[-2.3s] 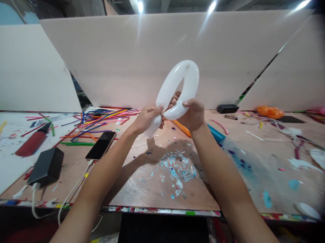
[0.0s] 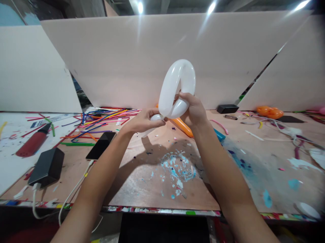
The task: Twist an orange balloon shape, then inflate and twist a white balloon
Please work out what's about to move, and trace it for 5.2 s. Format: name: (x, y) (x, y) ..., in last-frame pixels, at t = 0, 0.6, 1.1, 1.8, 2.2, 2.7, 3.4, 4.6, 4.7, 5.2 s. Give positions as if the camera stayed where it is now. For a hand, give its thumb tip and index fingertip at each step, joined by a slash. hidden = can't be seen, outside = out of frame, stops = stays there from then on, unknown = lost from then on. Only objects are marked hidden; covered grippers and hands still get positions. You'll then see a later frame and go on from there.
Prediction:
white twisting balloon: (174, 74) (177, 75) (173, 73) (163, 112) (171, 119) (168, 103) (161, 112) (169, 98) (170, 100) (168, 108)
left hand: (167, 124)/(168, 121) (166, 122)/(166, 122) (154, 102)/(152, 100) (155, 113)/(159, 106) (161, 121)/(162, 123) (155, 110)/(151, 104) (162, 106)/(155, 122) (168, 114)/(167, 119) (171, 117)/(170, 122) (175, 126)/(176, 131)
right hand: (177, 93)/(178, 97) (179, 93)/(186, 94) (191, 85)/(187, 90) (165, 113)/(165, 116) (163, 123)/(166, 124) (177, 105)/(174, 104) (163, 115)/(158, 105) (190, 83)/(172, 90) (191, 82)/(175, 87) (179, 95)/(173, 96)

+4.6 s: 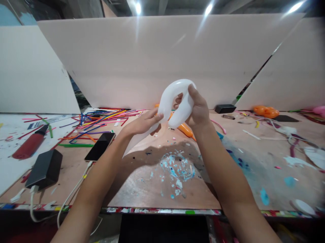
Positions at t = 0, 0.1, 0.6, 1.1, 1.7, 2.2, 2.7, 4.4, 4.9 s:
white twisting balloon: (167, 99) (169, 100) (167, 108) (168, 121) (145, 103) (140, 101) (138, 101) (174, 90) (153, 131)
left hand: (167, 114)/(166, 119) (170, 117)/(169, 122) (173, 126)/(174, 131) (173, 132)/(181, 143) (148, 105)/(155, 99) (150, 106)/(154, 103) (154, 101)/(147, 99) (173, 86)/(159, 69) (154, 130)/(158, 126)
right hand: (188, 84)/(171, 91) (189, 83)/(173, 88) (178, 95)/(172, 97) (175, 104)/(167, 100) (161, 107)/(162, 115) (151, 114)/(152, 121) (153, 108)/(155, 115) unknown

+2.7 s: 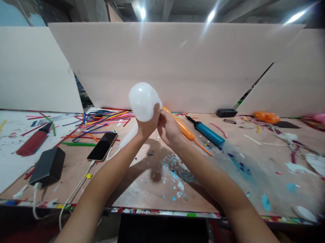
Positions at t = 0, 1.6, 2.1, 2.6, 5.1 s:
white twisting balloon: (144, 103) (180, 94) (157, 133) (183, 108) (156, 91)
left hand: (159, 103)/(152, 101) (179, 89)/(166, 73) (159, 131)/(162, 127) (181, 110)/(176, 92) unknown

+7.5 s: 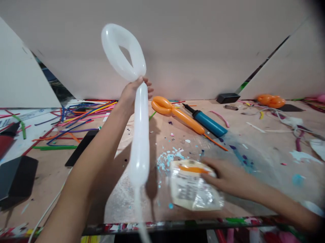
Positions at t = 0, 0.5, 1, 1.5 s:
white twisting balloon: (141, 98) (152, 97) (157, 112) (162, 108)
plastic balloon packet: (194, 185) (166, 191) (119, 201) (119, 201)
left hand: (142, 74)/(148, 79) (153, 62)/(163, 68) (161, 89)/(161, 96) (166, 89)/(167, 94)

